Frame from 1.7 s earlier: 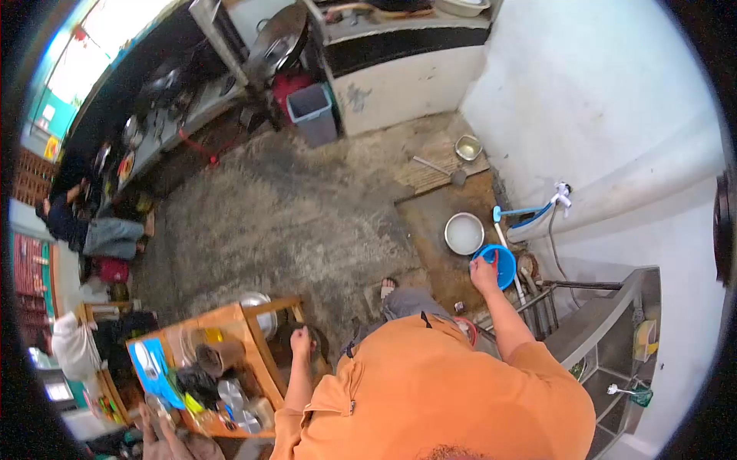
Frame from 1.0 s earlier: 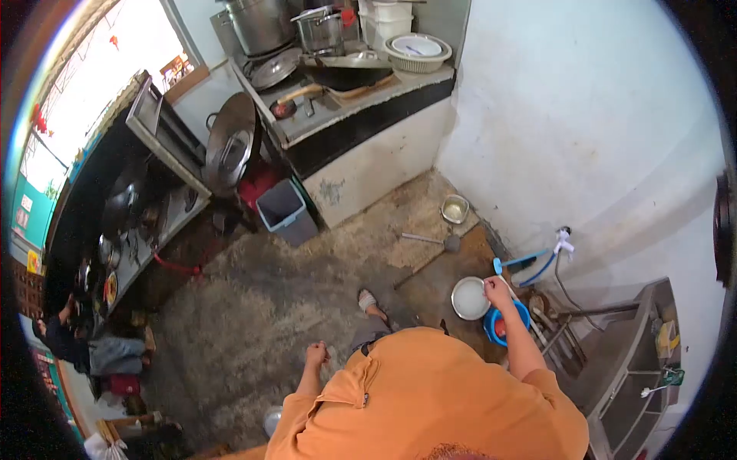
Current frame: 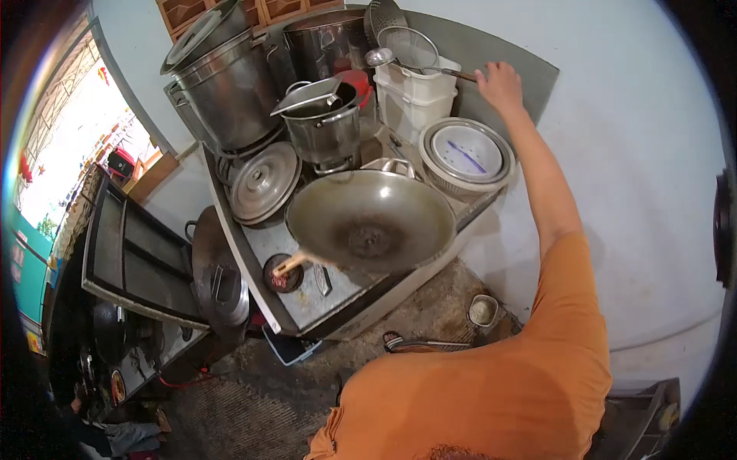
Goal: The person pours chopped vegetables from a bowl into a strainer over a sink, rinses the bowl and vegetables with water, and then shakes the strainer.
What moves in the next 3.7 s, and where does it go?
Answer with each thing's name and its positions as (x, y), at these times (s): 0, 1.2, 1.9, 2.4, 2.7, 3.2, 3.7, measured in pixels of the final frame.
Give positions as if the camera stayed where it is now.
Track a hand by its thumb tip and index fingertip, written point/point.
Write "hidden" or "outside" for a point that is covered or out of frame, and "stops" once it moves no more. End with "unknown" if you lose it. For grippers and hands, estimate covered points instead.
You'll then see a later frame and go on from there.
wire mesh skimmer with dark handle: (412, 49) (432, 24) (435, 18) (440, 53) (471, 50) (452, 19) (467, 15)
left hand: (317, 420)/(317, 424) (308, 388)/(310, 392) (308, 395)/(309, 399) (300, 384)/(306, 391) (244, 366)/(255, 372) (222, 195)/(229, 199) (378, 32)/(350, 37)
right hand: (478, 72)/(488, 68) (485, 80)/(494, 79) (473, 79)/(480, 81) (461, 80)/(454, 89) (489, 77)/(474, 78) (459, 52)/(456, 48) (469, 40)/(466, 36)

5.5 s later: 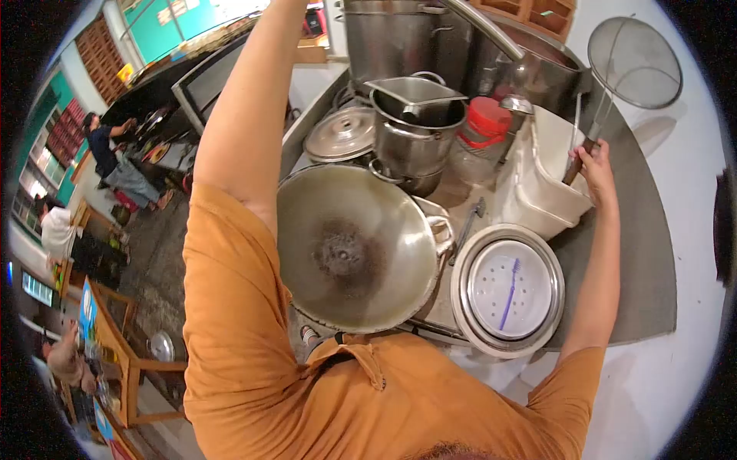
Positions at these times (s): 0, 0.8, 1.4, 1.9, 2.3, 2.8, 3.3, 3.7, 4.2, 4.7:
wire mesh skimmer with dark handle: hidden (548, 85) (567, 112) (506, 114) hidden hidden hidden hidden hidden hidden
large perforated steel strainer: hidden (301, 31) (190, 109) (125, 209) (83, 356) (136, 452) (145, 453) outside hidden hidden

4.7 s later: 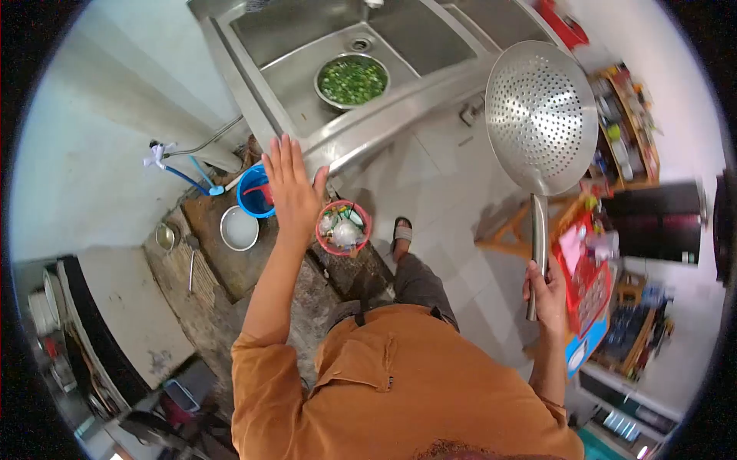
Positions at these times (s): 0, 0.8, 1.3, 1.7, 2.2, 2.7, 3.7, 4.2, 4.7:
large perforated steel strainer: (541, 118) (486, 26) (466, 19) (457, 25) (456, 22) (464, 20) (438, 19) (433, 18) (428, 16)
stainless steel bowl: (352, 82) (352, 82) (356, 84) (353, 87) (355, 86) (358, 54) (375, 13) (371, 17) (368, 15)
chopped green vegetables and carrots: (352, 82) (352, 82) (356, 84) (355, 88) (357, 87) (361, 55) (380, 15) stops
left hand: (320, 168)/(293, 142) (329, 87)/(316, 84) (331, 93)/(322, 103) (332, 101)/(329, 104) (331, 104)/(327, 103) (328, 77)/(323, 79) (321, 41)/(317, 45) (313, 37)/(310, 43) (317, 27)/(307, 36)
right hand: (529, 264)/(530, 259) (542, 119)/(537, 111) (542, 98)/(538, 94) (542, 95)/(537, 92) (539, 86)/(533, 83) (549, 86)/(541, 80) (530, 64)/(515, 60) (521, 62)/(507, 59) (512, 61)/(499, 58)

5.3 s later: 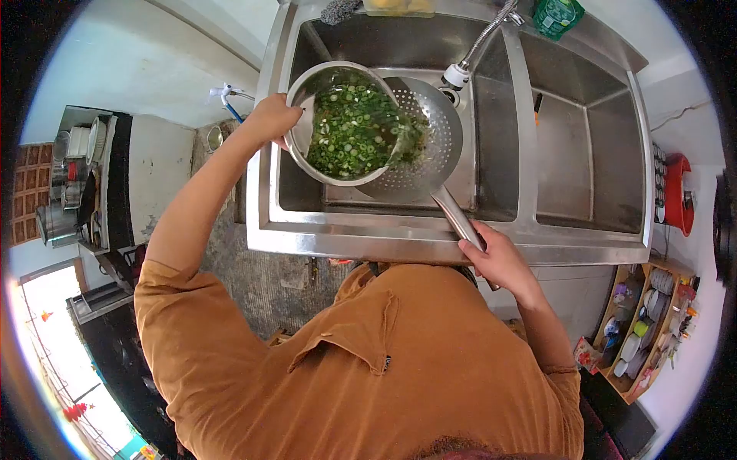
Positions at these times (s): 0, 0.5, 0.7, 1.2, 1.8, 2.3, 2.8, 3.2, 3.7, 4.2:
large perforated steel strainer: (415, 140) (392, 138) (387, 137) (374, 140) (372, 138) (376, 141) (381, 145) (379, 137) stops
stainless steel bowl: (343, 124) (329, 115) (328, 114) (339, 106) (341, 93) (344, 103) (340, 111) (317, 101) (301, 99) (288, 94)
chopped green vegetables and carrots: (359, 131) (351, 129) (351, 132) (355, 133) (370, 142) (376, 146) (380, 151) stops
left hand: (298, 111)/(293, 114) (287, 97)/(283, 100) (291, 91)/(287, 86) (306, 103)/(302, 72) (294, 133)/(298, 79) (288, 144)/(292, 88) (278, 153)/(272, 103) (266, 149)/(243, 106) (252, 140)/(232, 109) (259, 136)/(257, 123)
right hand: (463, 243)/(465, 223) (439, 241)/(446, 219) (432, 239)/(440, 217) (429, 239)/(435, 218) (436, 242)/(435, 224) (443, 247)/(442, 226) (450, 252)/(447, 233) (453, 252)/(452, 230) (450, 251)/(449, 232) (450, 220)/(452, 216)

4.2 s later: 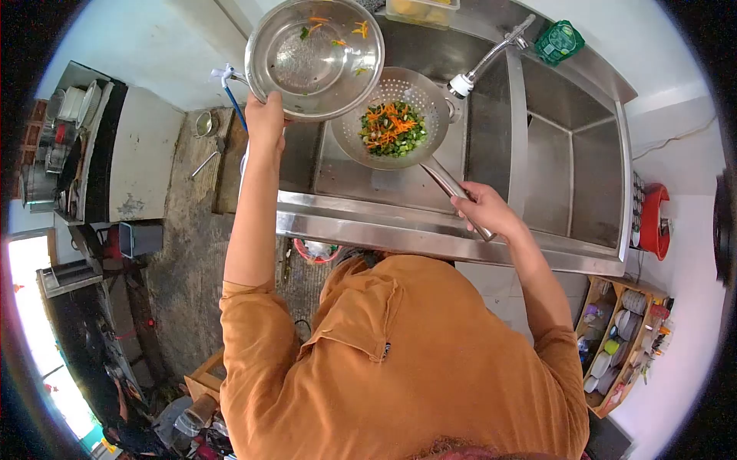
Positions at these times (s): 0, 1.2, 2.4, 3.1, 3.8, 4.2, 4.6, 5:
large perforated steel strainer: (390, 118) (388, 127) (396, 145) (384, 129) stops
stainless steel bowl: (314, 58) (341, 66) (364, 90) (372, 96) (377, 75) (370, 75) (369, 76) (375, 74)
chopped green vegetables and carrots: (391, 129) (386, 131) (393, 146) (390, 140) (386, 133) stops
left hand: (277, 92)/(276, 81) (314, 94)/(308, 83) (332, 106)/(331, 99) (340, 105)/(337, 95) (344, 78)/(337, 61) (340, 78)/(334, 59) (338, 77)/(332, 54) (343, 76)/(338, 54)
right hand: (453, 200)/(454, 199) (430, 176)/(434, 178) (441, 190)/(451, 179) (405, 114)/(402, 107) (391, 89)/(388, 81) (393, 97)/(391, 92) (387, 99)/(385, 93) (373, 92)/(374, 84)

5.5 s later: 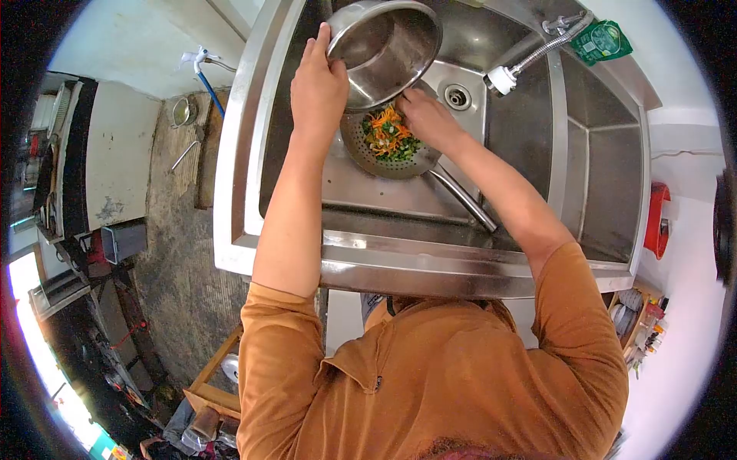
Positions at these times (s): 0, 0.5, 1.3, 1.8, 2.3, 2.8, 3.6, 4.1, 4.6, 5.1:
stainless steel bowl: (379, 54) (382, 57) (392, 51) (395, 38) (390, 61) (441, 90) (448, 95) (449, 115) (453, 114) (427, 91)
left hand: (334, 61)/(323, 26) (332, 61)/(321, 27) (331, 62)/(332, 50) (335, 57)/(336, 43) (348, 74)/(345, 66) (398, 98)/(391, 87) (408, 104)/(403, 92) (408, 116)/(404, 110) (408, 113)/(405, 98) (384, 95)/(377, 78)
right hand: (409, 113)/(404, 108) (407, 97)/(397, 86) (381, 54)/(362, 35) (363, 77)/(348, 64) (456, 70)/(456, 62) (573, 38)/(577, 45) (563, 42)/(575, 44) (473, 112)/(464, 111) (412, 112)/(409, 105) (443, 92)/(434, 91)

